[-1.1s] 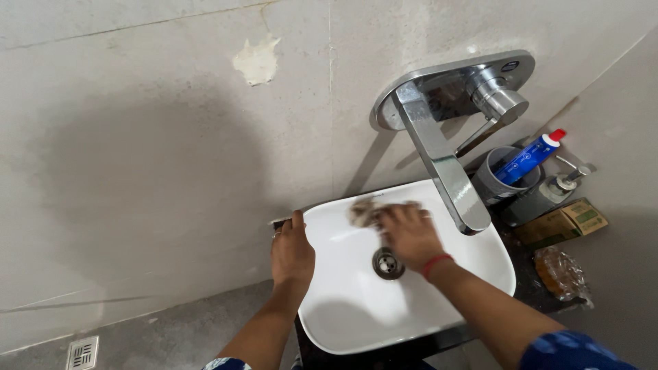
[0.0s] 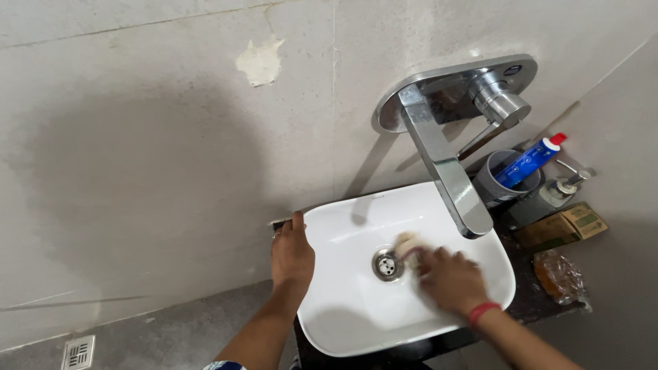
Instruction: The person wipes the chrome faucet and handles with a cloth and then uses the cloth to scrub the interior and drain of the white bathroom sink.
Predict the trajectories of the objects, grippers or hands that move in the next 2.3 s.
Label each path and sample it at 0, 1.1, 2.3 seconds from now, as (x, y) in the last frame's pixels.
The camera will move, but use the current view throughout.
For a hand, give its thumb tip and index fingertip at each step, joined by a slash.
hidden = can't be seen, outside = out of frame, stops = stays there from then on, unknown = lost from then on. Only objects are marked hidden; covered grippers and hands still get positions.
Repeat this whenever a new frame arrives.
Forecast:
beige cleaning cloth: (410, 250) (419, 241) (388, 266)
right hand: (418, 281)/(420, 259) (411, 280)/(414, 254) (380, 303)/(380, 280)

